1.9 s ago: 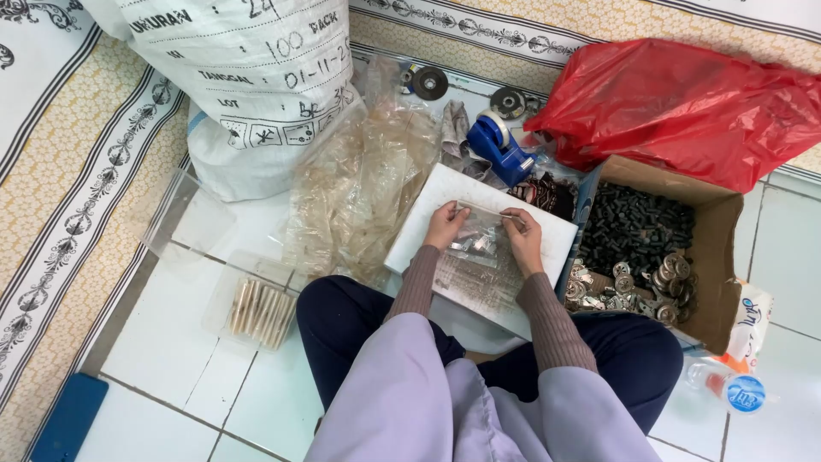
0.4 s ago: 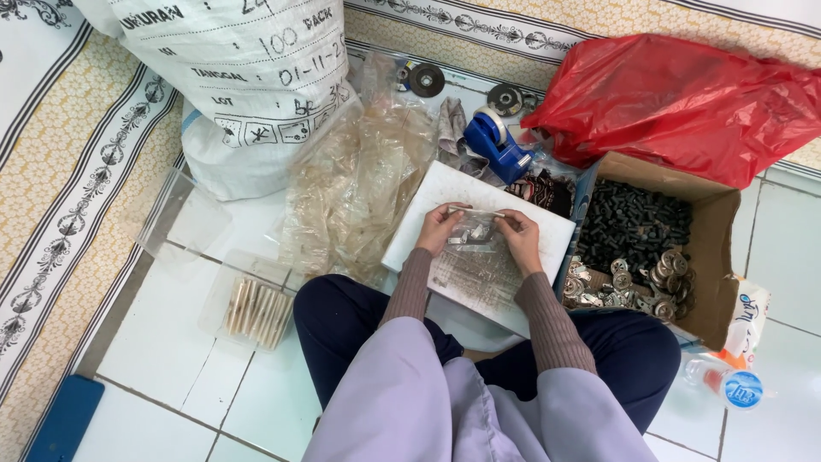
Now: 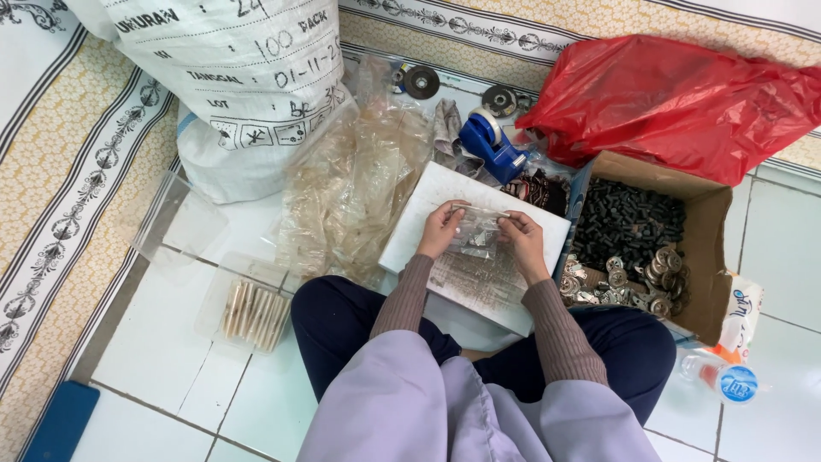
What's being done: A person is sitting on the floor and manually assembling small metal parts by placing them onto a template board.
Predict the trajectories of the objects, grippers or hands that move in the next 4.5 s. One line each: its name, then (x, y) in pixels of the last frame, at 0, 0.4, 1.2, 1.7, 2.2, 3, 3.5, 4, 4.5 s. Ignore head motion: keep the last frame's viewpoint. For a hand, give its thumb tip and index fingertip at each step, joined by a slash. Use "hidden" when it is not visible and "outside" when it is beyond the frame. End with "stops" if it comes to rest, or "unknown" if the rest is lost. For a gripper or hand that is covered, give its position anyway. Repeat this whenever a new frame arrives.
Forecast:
small clear plastic packet of parts: (477, 231) (498, 221) (503, 226) (501, 235) (497, 238) stops
left hand: (463, 211)/(469, 202) (476, 211)/(486, 201) (491, 212)/(516, 218) (489, 215)/(503, 227) (485, 210)/(496, 227) (490, 221)/(482, 240) (493, 229)/(477, 250) (493, 222)/(489, 233) (500, 234)/(501, 222)
right hand: (500, 219)/(501, 213) (528, 219)/(528, 212) (539, 216)/(537, 210) (534, 219)/(526, 211) (526, 228)/(524, 213) (525, 234)/(514, 232) (516, 234)/(521, 208) (530, 228)/(525, 226) (516, 236)/(514, 227)

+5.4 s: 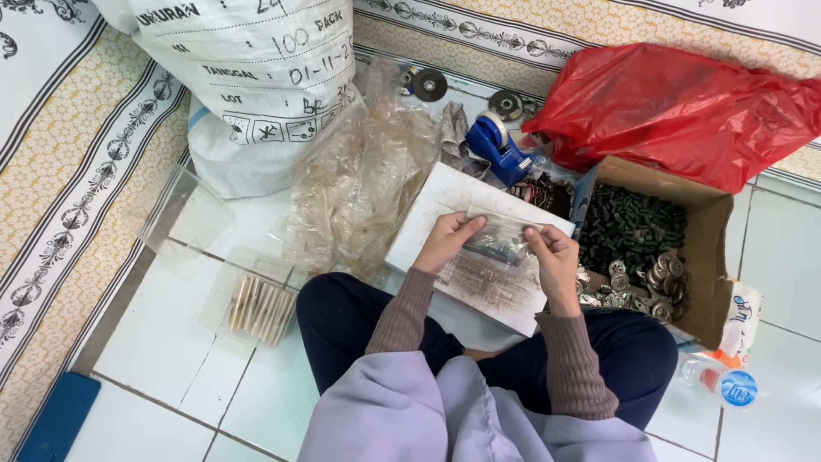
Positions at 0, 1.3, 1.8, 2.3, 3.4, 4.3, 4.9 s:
small clear plastic packet of parts: (498, 239) (448, 219) (448, 220) (421, 212) (422, 214) (433, 210) (481, 235)
left hand: (487, 218)/(492, 223) (439, 216)/(437, 217) (441, 218)/(438, 219) (415, 207)/(409, 209) (415, 212)/(409, 216) (427, 208)/(422, 210) (477, 234)/(479, 224)
right hand: (524, 229)/(520, 230) (533, 163)/(536, 159) (519, 156)/(527, 153) (525, 157)/(527, 161) (531, 171)/(533, 176) (534, 221)/(535, 219) (500, 251)/(495, 245)

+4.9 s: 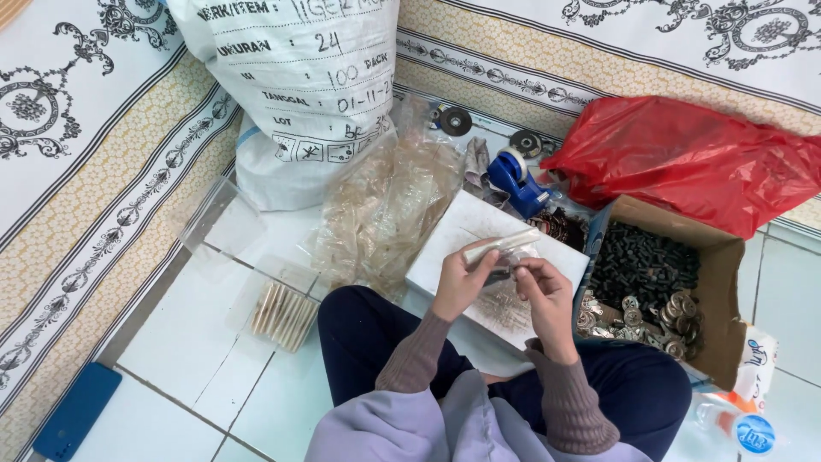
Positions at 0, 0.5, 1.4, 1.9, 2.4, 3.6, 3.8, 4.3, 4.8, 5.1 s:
small clear plastic packet of parts: (503, 253) (507, 262) (520, 263) (522, 269) (522, 276) (522, 290) (525, 291) (515, 291) (513, 282) (505, 280)
left hand: (499, 251)/(502, 243) (507, 263)/(514, 257) (516, 274)/(524, 258) (523, 274)/(526, 265) (519, 269)/(526, 277) (524, 277)/(520, 308) (538, 300)/(536, 290) (532, 295)/(538, 284) (521, 283)/(518, 274) (495, 275)/(497, 268)
right hand: (519, 269)/(515, 264) (515, 267)/(511, 262) (522, 264)/(521, 261) (525, 272)/(550, 259) (525, 293)/(555, 276) (530, 287)/(536, 263) (539, 286)/(554, 259) (527, 290)/(518, 278) (532, 285)/(538, 263) (530, 277)/(535, 261)

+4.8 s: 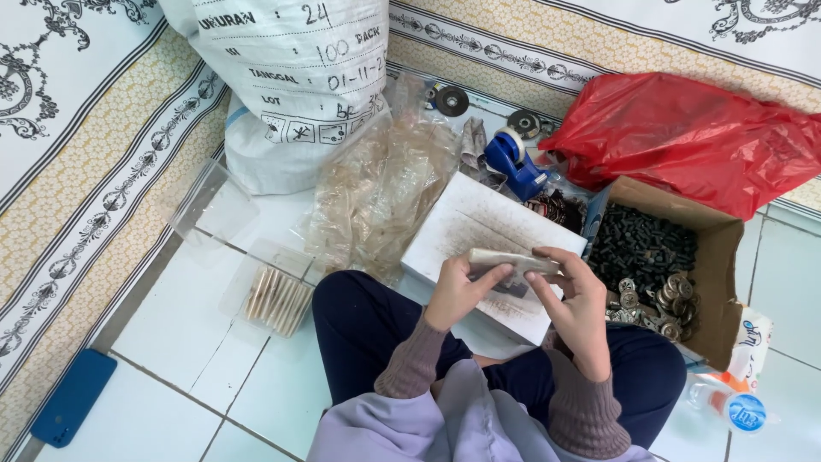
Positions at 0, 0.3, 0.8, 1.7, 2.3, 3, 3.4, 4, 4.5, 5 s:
small clear plastic packet of parts: (511, 269) (503, 267) (448, 271) (282, 294) (257, 288) (267, 287) (270, 288) stops
left hand: (519, 271)/(516, 262) (493, 262)/(494, 255) (433, 271)/(435, 261) (256, 319)/(252, 319) (241, 310)/(238, 311) (250, 306)/(250, 307) (264, 307)/(255, 303) (263, 311)/(261, 308) (273, 308)/(258, 294) (269, 305)/(251, 296)
right hand: (530, 272)/(537, 250) (528, 264)/(534, 248) (452, 276)/(450, 258) (283, 285)/(276, 280) (256, 272)/(249, 269) (267, 280)/(267, 265) (273, 291)/(259, 278) (278, 288)/(271, 284) (261, 296)/(263, 273) (274, 286)/(267, 274)

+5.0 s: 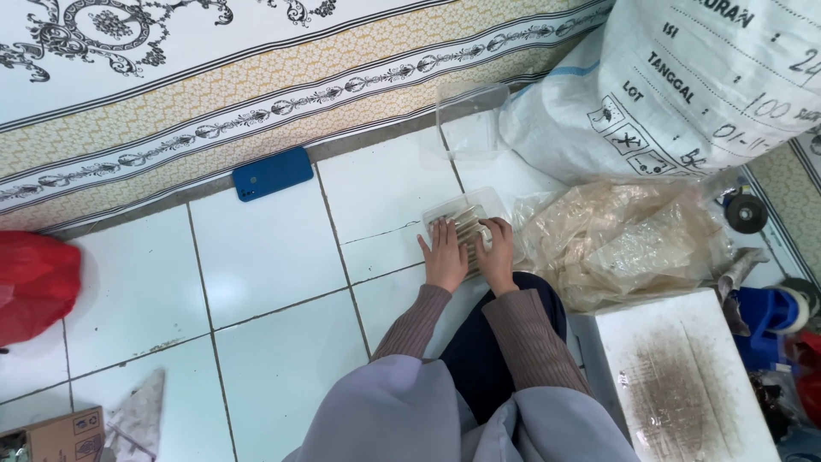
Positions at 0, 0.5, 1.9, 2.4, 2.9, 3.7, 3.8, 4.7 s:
left hand: (463, 244)/(453, 223) (608, 295)/(603, 264) outside outside outside outside outside outside
right hand: (478, 233)/(482, 218) (643, 302)/(651, 295) outside outside outside outside outside outside

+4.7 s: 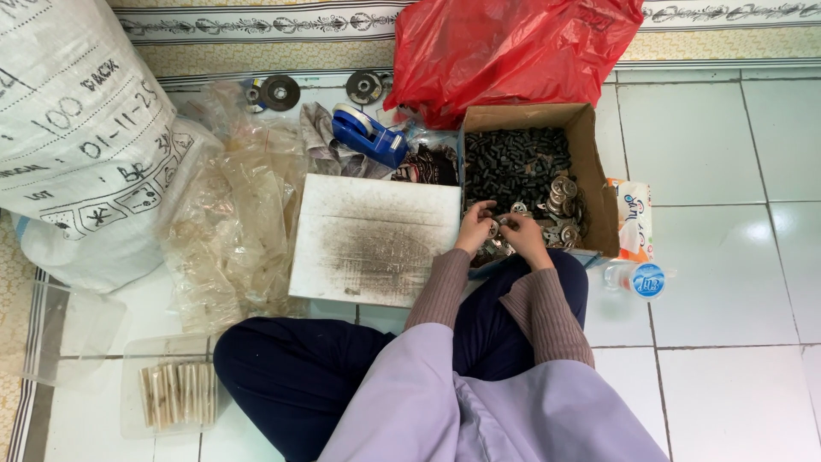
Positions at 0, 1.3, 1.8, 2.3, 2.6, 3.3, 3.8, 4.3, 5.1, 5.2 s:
round silver metal disc: (495, 223) hidden (419, 247) (422, 241) (422, 241) (422, 241) (422, 241) (422, 241) hidden hidden
round silver metal disc: hidden hidden hidden hidden hidden (500, 229) (505, 224) (504, 225) (414, 253) (415, 255)
left hand: (490, 222)/(496, 203) (418, 275)/(408, 249) (422, 280)/(415, 248) (492, 236)/(501, 218) (492, 243)/(490, 219) (491, 236)/(492, 225) (494, 232)/(499, 215) (509, 232)/(507, 220) (420, 265)/(421, 256) (420, 265)/(419, 256)
right hand: (497, 228)/(496, 217) (420, 265)/(417, 256) (434, 254)/(427, 240) (492, 234)/(495, 221) (488, 243)/(489, 230) (495, 245)/(495, 225) (501, 220)/(500, 216) (510, 216)/(508, 214) (435, 254)/(436, 249) (434, 256)/(434, 251)

